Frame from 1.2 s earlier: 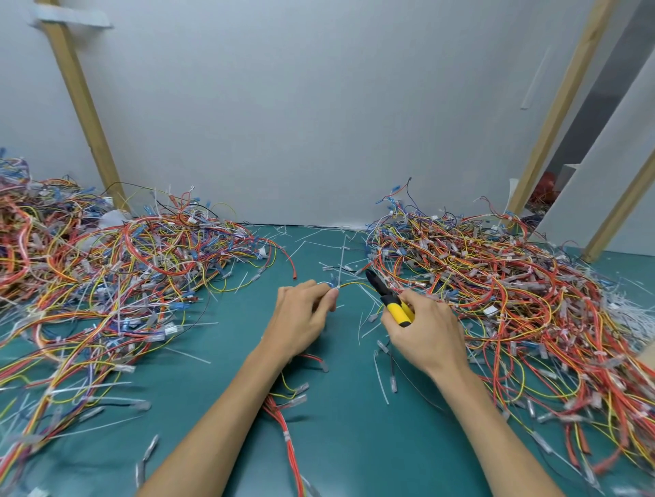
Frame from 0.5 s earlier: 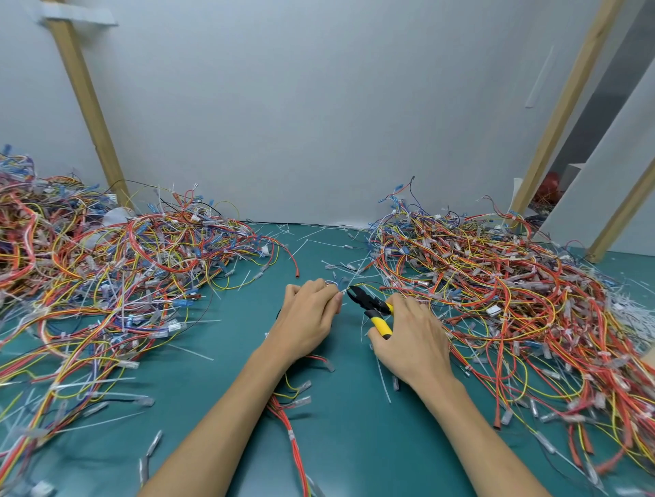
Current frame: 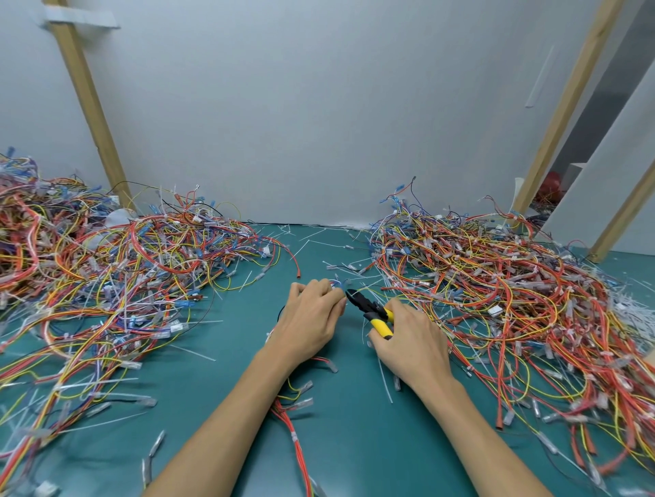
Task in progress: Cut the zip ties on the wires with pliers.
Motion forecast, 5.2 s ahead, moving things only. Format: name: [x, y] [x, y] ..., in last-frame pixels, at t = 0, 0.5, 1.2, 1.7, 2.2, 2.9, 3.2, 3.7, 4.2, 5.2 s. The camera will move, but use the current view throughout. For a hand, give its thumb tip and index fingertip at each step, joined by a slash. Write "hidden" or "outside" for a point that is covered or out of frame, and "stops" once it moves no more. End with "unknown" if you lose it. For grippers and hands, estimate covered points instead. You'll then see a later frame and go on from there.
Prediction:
yellow and black cutting pliers: [375, 314] [375, 314] [375, 316] [386, 310] [392, 328] [393, 337] stops
red and multicolored wire harness: [280, 401] [280, 400] [280, 400] [274, 394] [272, 374] [280, 274] [336, 280] [329, 297] [349, 296] [371, 276]
left hand: [340, 298]/[336, 310] [339, 299]/[337, 313] [340, 298]/[338, 315] [340, 299]/[342, 278] [315, 317]/[292, 317] [278, 134]/[296, 154] [327, 178]/[345, 180] [338, 236]/[350, 241] [352, 255]/[359, 265] [348, 348]/[363, 361]
right hand: [371, 324]/[391, 321] [371, 319]/[388, 319] [376, 324]/[387, 325] [384, 319]/[398, 323] [379, 343]/[390, 322] [360, 306]/[358, 294] [372, 193]/[362, 180] [344, 212]/[335, 201] [369, 203]/[360, 186] [415, 186]/[394, 174]

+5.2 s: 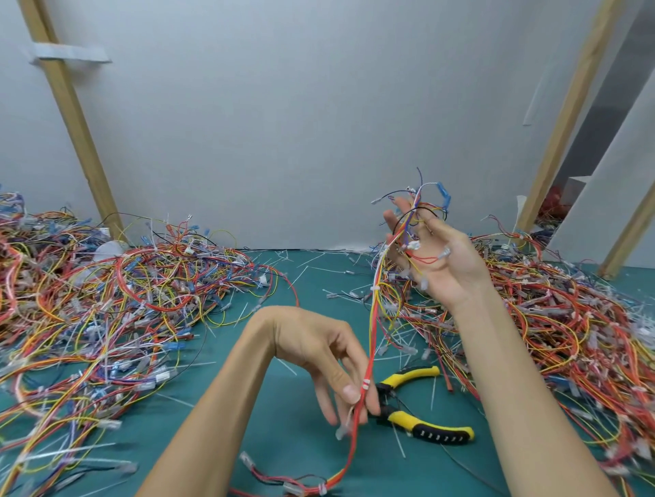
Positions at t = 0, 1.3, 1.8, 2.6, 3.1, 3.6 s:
red and multicolored wire harness: [375, 313] [364, 207] [417, 198] hidden hidden hidden
left hand: [353, 399]/[370, 413] [319, 239]/[327, 235] [424, 244]/[429, 237] [322, 325]/[341, 327] [297, 338]/[306, 333] [296, 338]/[305, 333]
right hand: [417, 212]/[394, 200] [407, 215]/[433, 194] [421, 182]/[439, 157] [446, 281]/[441, 276] [322, 362]/[316, 338] [324, 364]/[326, 370]

